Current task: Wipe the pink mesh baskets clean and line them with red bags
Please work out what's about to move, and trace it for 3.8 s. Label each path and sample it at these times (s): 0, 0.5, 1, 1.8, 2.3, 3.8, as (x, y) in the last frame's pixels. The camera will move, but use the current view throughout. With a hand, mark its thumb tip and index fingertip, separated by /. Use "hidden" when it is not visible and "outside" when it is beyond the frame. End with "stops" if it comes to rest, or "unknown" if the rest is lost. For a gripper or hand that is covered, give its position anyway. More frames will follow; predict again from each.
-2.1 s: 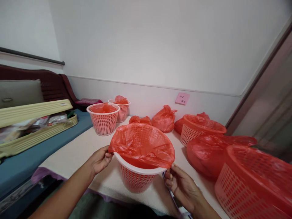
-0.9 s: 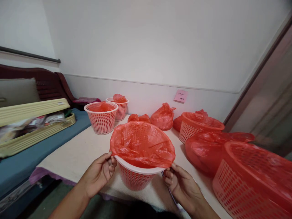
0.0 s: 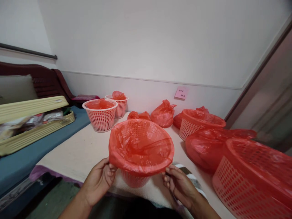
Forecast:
pink mesh basket: (140, 157) (140, 156) (140, 157) (139, 159) (140, 160) (155, 170)
red plastic liner bag: (141, 147) (142, 146) (142, 146) (141, 148) (140, 144) (155, 154)
left hand: (112, 160)/(112, 158) (119, 164)/(118, 159) (120, 162)/(119, 161) (116, 181)/(112, 172) (129, 153)/(125, 162) (150, 175)/(153, 163)
right hand: (164, 169)/(167, 170) (175, 168)/(176, 170) (146, 173)/(145, 168) (143, 179)/(142, 175) (178, 162)/(173, 156) (160, 208)/(153, 209)

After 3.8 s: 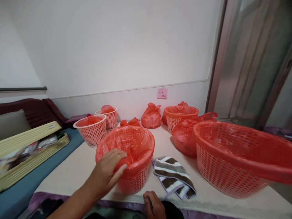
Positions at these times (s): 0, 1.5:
left hand: (122, 164)/(125, 156) (126, 171)/(119, 175)
right hand: (148, 198)/(144, 202) (145, 206)/(141, 208)

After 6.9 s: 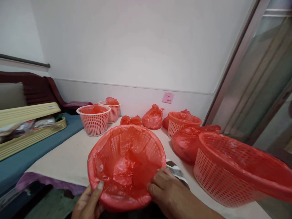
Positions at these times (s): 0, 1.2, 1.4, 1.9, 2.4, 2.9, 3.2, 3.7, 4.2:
pink mesh basket: (127, 169) (133, 155) (133, 154) (131, 157) (132, 159) (137, 157) (136, 157) (136, 156) (133, 157)
red plastic liner bag: (127, 164) (133, 145) (133, 144) (131, 147) (132, 151) (137, 148) (136, 147) (134, 145) (132, 148)
left hand: (104, 181)/(105, 174) (122, 172)/(121, 165) (132, 171)/(131, 157) (124, 174)/(128, 167) (115, 176)/(120, 169) (125, 184)/(135, 167) (147, 170)/(148, 164) (135, 167)/(136, 161) (127, 175)/(129, 167)
right hand: (150, 199)/(152, 200) (155, 161)/(152, 162) (155, 164)/(152, 162) (168, 161)/(166, 161) (161, 160)/(161, 162) (163, 159)/(162, 158) (163, 165)/(162, 163) (161, 177)/(159, 176) (173, 160)/(170, 158)

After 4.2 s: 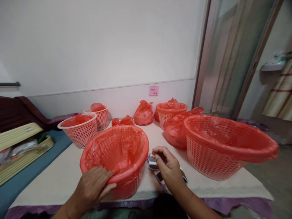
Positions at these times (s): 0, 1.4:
left hand: (112, 182)/(113, 173) (87, 157)/(89, 164)
right hand: (155, 154)/(153, 152) (139, 171)/(129, 167)

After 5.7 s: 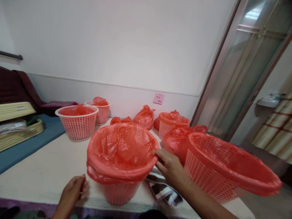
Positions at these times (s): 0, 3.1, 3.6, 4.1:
pink mesh basket: (122, 163) (145, 126) stops
red plastic liner bag: (123, 150) (147, 117) stops
right hand: (155, 159)/(153, 161) (155, 128)/(156, 126) (137, 160)/(135, 160) (138, 161)/(136, 158)

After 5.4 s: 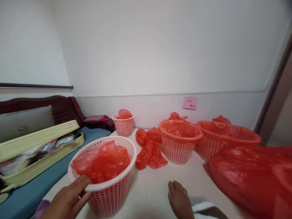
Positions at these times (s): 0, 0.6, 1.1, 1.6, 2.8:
pink mesh basket with loose red bag: (105, 173) (100, 183) (95, 193) (94, 194) (112, 182)
brown and white striped towel: (206, 209) outside outside (153, 181) (151, 194)
right hand: (174, 191)/(169, 187) (192, 210)/(189, 197) outside (159, 191)/(163, 180) outside

